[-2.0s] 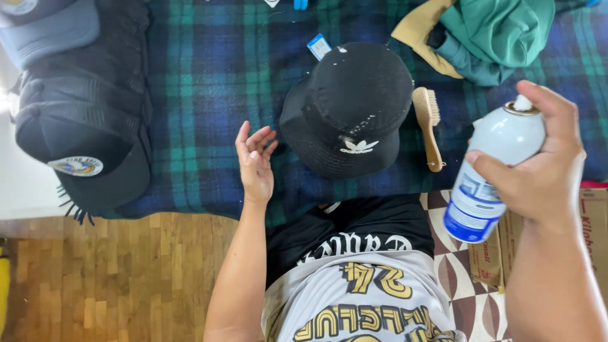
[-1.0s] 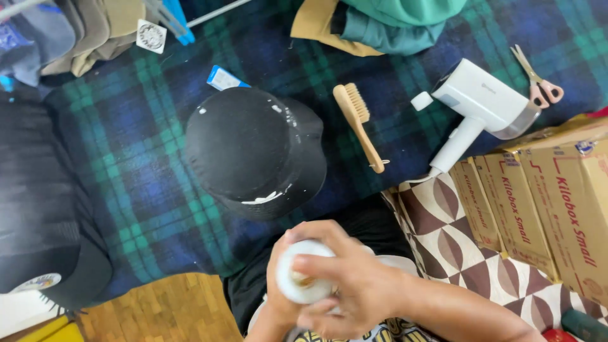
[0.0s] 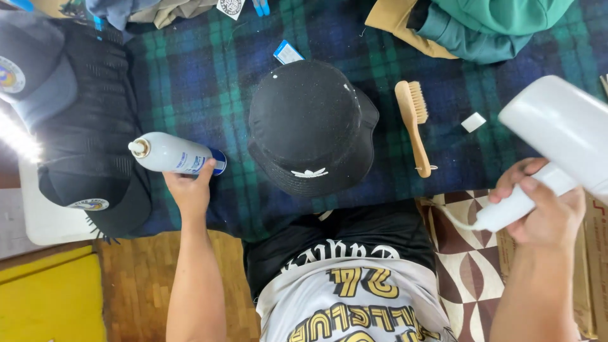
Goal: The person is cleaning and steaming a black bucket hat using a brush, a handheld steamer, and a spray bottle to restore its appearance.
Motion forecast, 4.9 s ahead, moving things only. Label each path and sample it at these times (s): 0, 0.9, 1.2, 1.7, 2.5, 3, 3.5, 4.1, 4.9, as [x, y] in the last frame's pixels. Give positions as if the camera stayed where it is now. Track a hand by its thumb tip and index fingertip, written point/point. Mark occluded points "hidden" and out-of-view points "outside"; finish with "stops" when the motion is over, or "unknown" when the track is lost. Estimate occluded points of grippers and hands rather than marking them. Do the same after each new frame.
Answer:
white handheld steamer: [562, 138] [442, 173] [430, 165] [390, 186] [400, 186] [435, 128] [405, 194] [441, 88] [389, 30]
left hand: [210, 159]/[178, 149] [284, 250]/[277, 225] [276, 254]/[267, 227] [250, 182]/[244, 170] [252, 153]/[242, 134] stops
right hand: [525, 180]/[527, 170] [412, 202]/[411, 198] [403, 197]/[402, 191] [364, 206]/[358, 197] [380, 188]/[379, 196] [407, 166]/[408, 163] [395, 195]/[390, 204] [431, 120]/[423, 121] [389, 76]/[410, 70]

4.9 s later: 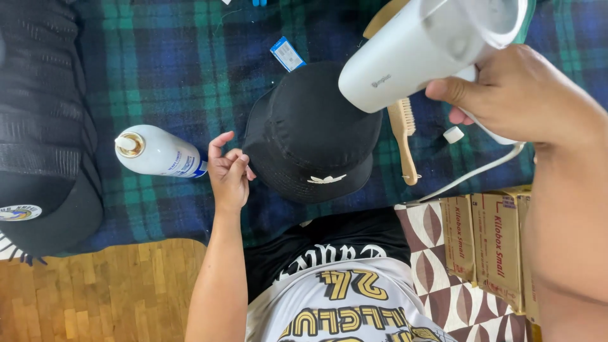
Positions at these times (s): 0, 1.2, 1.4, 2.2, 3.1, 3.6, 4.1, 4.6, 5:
white handheld steamer: [427, 48] [363, 35] [416, 90] [418, 76] [406, 76] [433, 124] [369, 225] [285, 227] [326, 233]
right hand: [431, 91]/[441, 88] [384, 33]/[390, 35] [436, 135]/[429, 136] [436, 81]/[407, 99] [424, 76]/[399, 105] [450, 131]/[413, 154] [372, 227]/[371, 223] [316, 251]/[317, 231] [343, 259]/[347, 237]

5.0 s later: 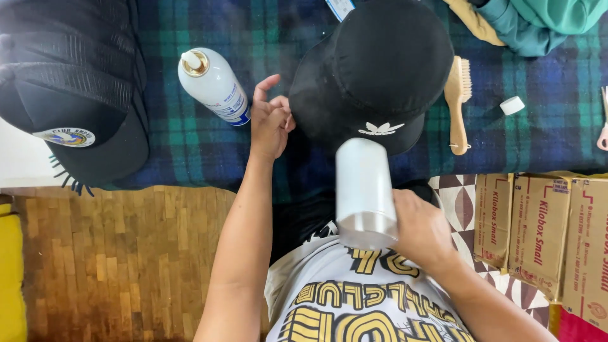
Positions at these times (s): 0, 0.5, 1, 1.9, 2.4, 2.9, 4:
white handheld steamer: [365, 193] [366, 195] [306, 160] [296, 149] [294, 113] outside outside
left hand: [287, 111]/[276, 79] [284, 108]/[275, 77] [261, 100]/[285, 82] [260, 101]/[283, 78] [292, 104]/[290, 89] [300, 111]/[293, 85] [300, 106]/[291, 84]
right hand: [381, 220]/[387, 199] [377, 227]/[388, 198] [329, 195]/[341, 189] [320, 179]/[326, 188] [337, 156]/[346, 102] outside outside

